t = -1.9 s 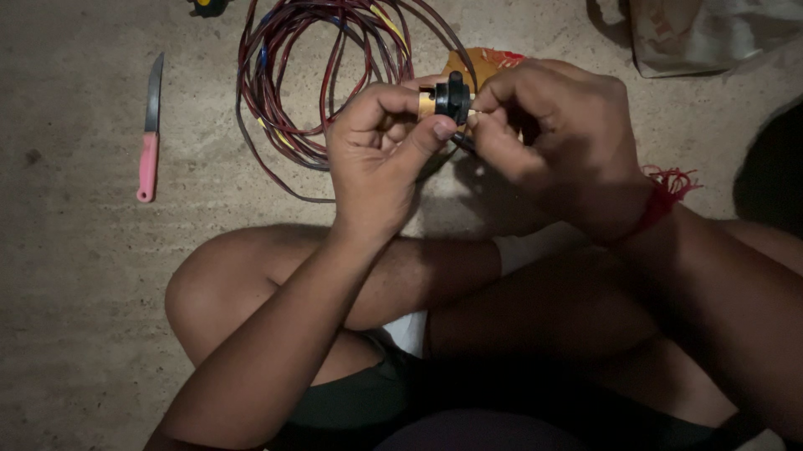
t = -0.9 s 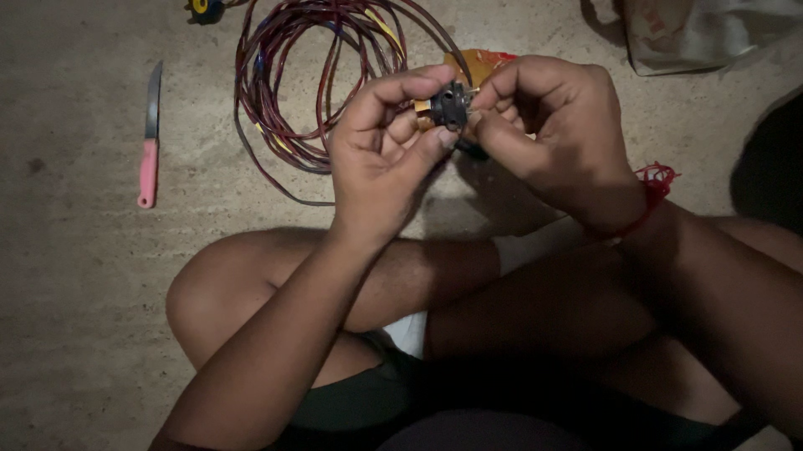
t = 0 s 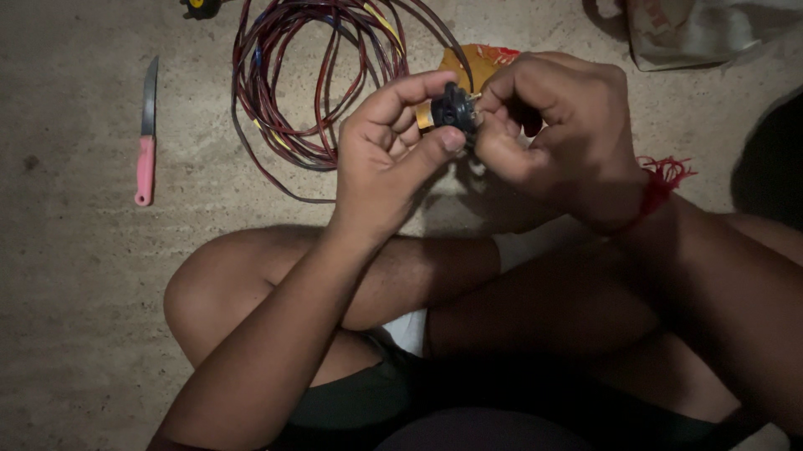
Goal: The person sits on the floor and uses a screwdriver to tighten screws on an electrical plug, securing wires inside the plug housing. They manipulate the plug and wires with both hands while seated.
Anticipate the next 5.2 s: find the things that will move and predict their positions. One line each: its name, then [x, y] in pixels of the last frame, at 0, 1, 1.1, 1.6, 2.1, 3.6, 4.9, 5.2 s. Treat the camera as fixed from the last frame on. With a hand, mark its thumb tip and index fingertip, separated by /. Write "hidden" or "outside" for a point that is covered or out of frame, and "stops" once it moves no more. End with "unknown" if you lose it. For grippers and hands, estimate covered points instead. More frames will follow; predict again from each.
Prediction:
left hand: [456, 134]/[448, 76] [456, 133]/[434, 73] [449, 124]/[430, 71] [460, 136]/[443, 78] [459, 133]/[445, 74] [444, 122]/[439, 77] [451, 121]/[439, 66] [456, 127]/[441, 62]
right hand: [487, 118]/[497, 115] [481, 103]/[476, 106] [487, 97]/[475, 85] [484, 103]/[474, 80] [480, 101]/[480, 90] [493, 100]/[485, 85] [478, 98]/[472, 92] [485, 96]/[488, 97]

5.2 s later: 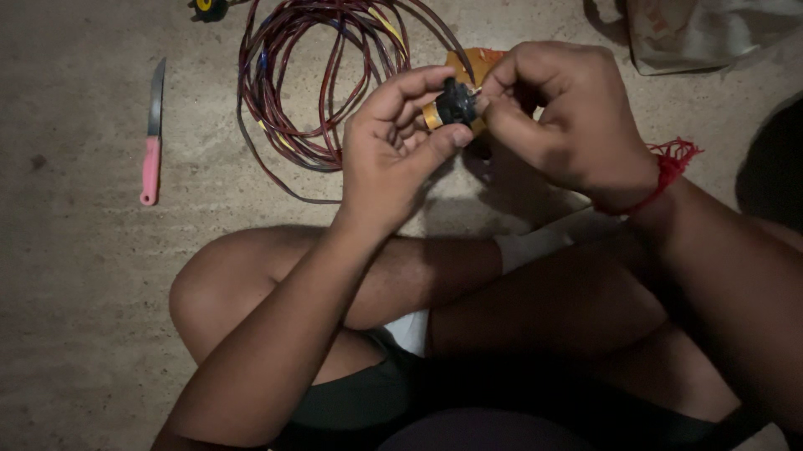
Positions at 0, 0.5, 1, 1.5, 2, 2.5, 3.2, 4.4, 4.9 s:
black and brass plug-like socket: [453, 106] [400, 60] [396, 58] [373, 51] [383, 54] [382, 55] [384, 60] [377, 69] [376, 60]
orange and black screwdriver: hidden [443, 131] [441, 130] [506, 62] [497, 66] [495, 74] [488, 89] [479, 92] [487, 83]
left hand: [462, 131]/[448, 67] [397, 75]/[390, 35] [392, 75]/[383, 34] [350, 48]/[374, 24] [356, 49]/[391, 23] [373, 65]/[393, 27] [384, 77]/[395, 45] [371, 74]/[386, 52] [378, 53]/[379, 34]
right hand: [491, 101]/[493, 101] [488, 66]/[477, 45] [456, 172]/[445, 151] [532, 79]/[515, 52] [523, 80]/[500, 55] [518, 83]/[482, 70] [505, 99]/[474, 75] [502, 104]/[467, 89] [505, 100]/[487, 71]

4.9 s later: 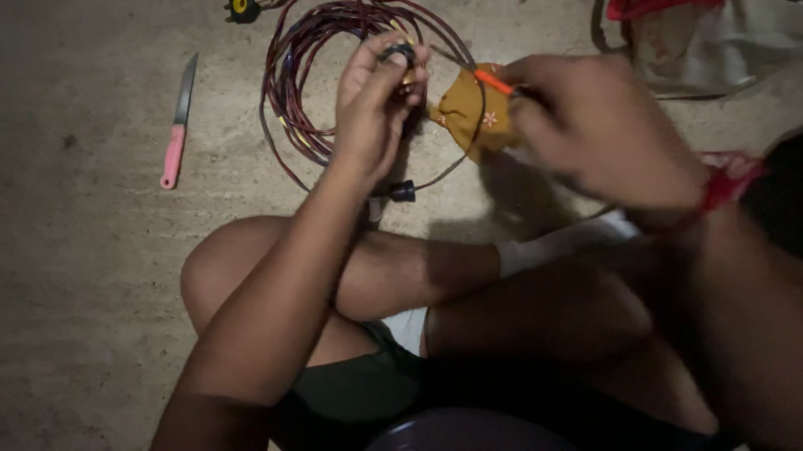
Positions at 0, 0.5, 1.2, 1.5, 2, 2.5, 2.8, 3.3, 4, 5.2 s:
black and brass plug-like socket: [399, 61] [397, 50] [423, 64] [442, 80] stops
orange and black screwdriver: [506, 89] [512, 113] [556, 49] [509, 101] [474, 139] [472, 141] [471, 141] [466, 141] [463, 139] [460, 135]
left hand: [402, 55]/[404, 37] [368, 37]/[404, 18] [397, 44]/[436, 40] [413, 57]/[450, 65] [433, 67]/[464, 62] [423, 63]/[461, 69] [415, 55]/[455, 67] [422, 66]/[456, 75] stops
right hand: [522, 106]/[507, 78] [538, 129]/[508, 107] [573, 71]/[549, 32] [508, 127]/[473, 73] [469, 157]/[456, 83] [468, 158]/[444, 86] [468, 152]/[450, 85] [466, 149]/[451, 81] [463, 151]/[449, 90] [457, 149]/[439, 86]

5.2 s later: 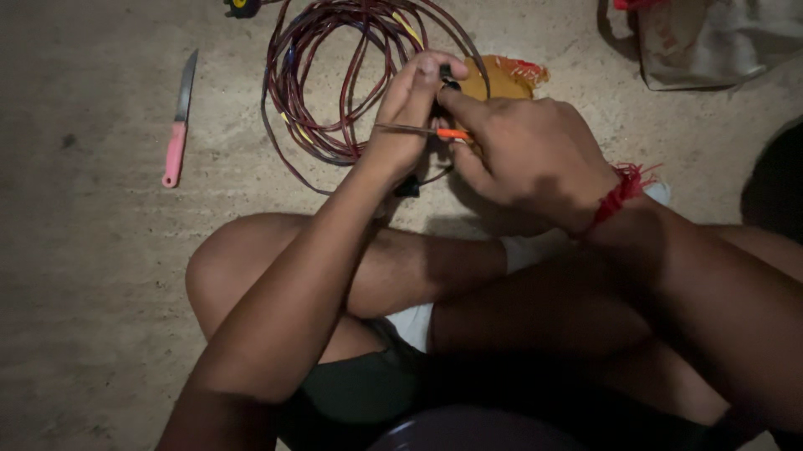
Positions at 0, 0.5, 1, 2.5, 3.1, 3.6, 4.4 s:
black and brass plug-like socket: [448, 81] [423, 56] [440, 55] [513, 76] [483, 72] [459, 58] [450, 69]
orange and black screwdriver: [464, 135] [492, 97] [488, 150] [460, 192] stops
left hand: [426, 62]/[456, 74] [407, 43]/[412, 28] [451, 82]/[447, 26] [461, 130]/[461, 86] [480, 101]/[478, 52] [452, 90]/[459, 30] [451, 97]/[459, 28]
right hand: [461, 149]/[442, 86] [470, 106]/[464, 93] [499, 169]/[500, 165] [508, 96]/[521, 59] [502, 79]/[493, 57] [509, 100]/[515, 61] [527, 32]/[527, 21]

